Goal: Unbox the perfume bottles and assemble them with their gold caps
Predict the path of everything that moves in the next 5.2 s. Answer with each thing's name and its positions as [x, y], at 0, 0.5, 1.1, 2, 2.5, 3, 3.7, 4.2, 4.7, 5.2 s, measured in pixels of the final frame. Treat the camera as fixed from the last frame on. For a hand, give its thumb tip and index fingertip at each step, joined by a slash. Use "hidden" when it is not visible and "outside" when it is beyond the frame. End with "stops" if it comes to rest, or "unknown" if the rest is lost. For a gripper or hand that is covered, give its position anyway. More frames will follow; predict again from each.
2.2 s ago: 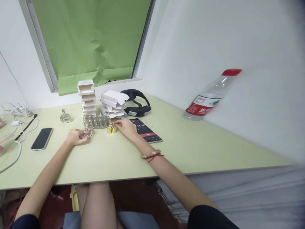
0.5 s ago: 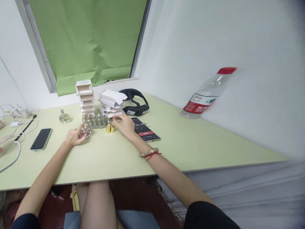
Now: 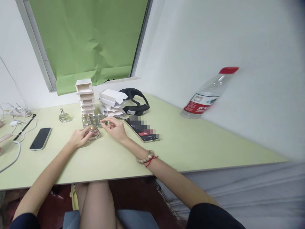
small gold spray nozzle: [101, 122] [96, 128] [96, 128] [96, 128] [96, 128] [96, 128] [96, 128] [95, 129] stops
right hand: [101, 123]/[100, 123] [96, 128]/[94, 126] [96, 129]/[91, 125] [99, 128]/[96, 124] [98, 129]/[93, 126] [97, 129]/[93, 123] [98, 128]/[94, 122] [96, 130]/[93, 129] [96, 129]/[94, 127] [96, 129]/[94, 127]

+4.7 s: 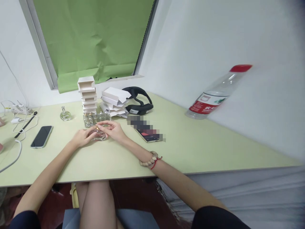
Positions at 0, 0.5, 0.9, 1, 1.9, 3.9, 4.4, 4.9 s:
pink glass perfume bottle: [100, 135] [99, 136] [99, 136] [100, 136] [97, 136] [95, 140] stops
small gold spray nozzle: [98, 128] [98, 129] [97, 128] [98, 128] [96, 129] [117, 126] stops
left hand: [96, 133]/[97, 127] [96, 133]/[97, 128] [96, 133]/[97, 128] [96, 133]/[97, 128] [93, 133]/[93, 132] unknown
right hand: [98, 128]/[96, 125] [98, 128]/[96, 125] [98, 129]/[96, 127] [98, 128]/[96, 127] [97, 128]/[93, 121] [119, 129]/[118, 127] [121, 132]/[119, 129] [120, 133]/[119, 131]

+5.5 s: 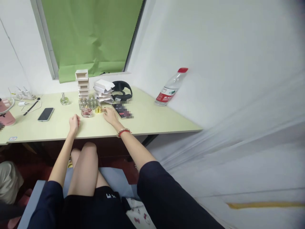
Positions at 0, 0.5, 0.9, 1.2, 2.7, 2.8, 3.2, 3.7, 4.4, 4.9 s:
left hand: [77, 115]/[79, 121] [81, 117]/[83, 123] [82, 117]/[84, 124] [83, 118]/[85, 124] [82, 118]/[84, 124] [82, 117]/[84, 124] [81, 117]/[83, 122] [80, 116]/[80, 116] [79, 118]/[82, 119] [80, 118]/[82, 119]
right hand: [105, 114]/[103, 111] [103, 115]/[101, 111] [102, 115]/[103, 109] [101, 112]/[105, 106] [107, 109]/[104, 109] [101, 111]/[100, 113] [97, 118]/[96, 116] [101, 116]/[100, 112] [102, 115]/[102, 112] [97, 114]/[103, 107]

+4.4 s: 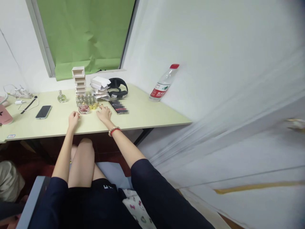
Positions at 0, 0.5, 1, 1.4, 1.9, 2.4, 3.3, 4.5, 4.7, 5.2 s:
small gold spray nozzle: hidden hidden hidden hidden [101, 107] [100, 106] [99, 106] [99, 106] [93, 106] [87, 106]
left hand: [77, 114]/[79, 115] [77, 115]/[79, 116] [77, 114]/[79, 116] [77, 114]/[79, 115] [77, 114]/[79, 115] [77, 114]/[80, 115] [77, 114]/[79, 115] [83, 113]/[79, 106] [83, 112]/[81, 108] [85, 115]/[83, 111]
right hand: [98, 112]/[99, 108] [94, 111]/[100, 103] [94, 110]/[99, 103] [99, 108]/[100, 107] [105, 106]/[103, 106] [98, 108]/[99, 108] [100, 107]/[99, 106] [99, 108]/[96, 107] [94, 107]/[92, 107] [88, 107]/[87, 105]

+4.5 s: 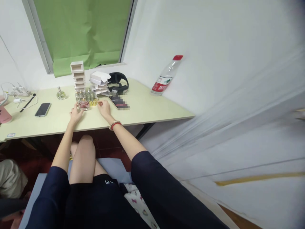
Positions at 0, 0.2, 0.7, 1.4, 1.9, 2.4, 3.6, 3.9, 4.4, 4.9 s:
pink glass perfume bottle: [84, 106] [84, 105] [84, 108] [87, 111] stops
small gold spray nozzle: [99, 102] [93, 103] [87, 102] stops
left hand: [83, 110]/[79, 102] [83, 109]/[81, 104] [85, 112]/[83, 108] [85, 113]/[87, 110] stops
right hand: [99, 104]/[96, 103] [94, 103]/[92, 104] [88, 103]/[87, 102] [89, 103]/[87, 100] [88, 104]/[85, 101] [88, 104]/[85, 101] [87, 106]/[85, 104] stops

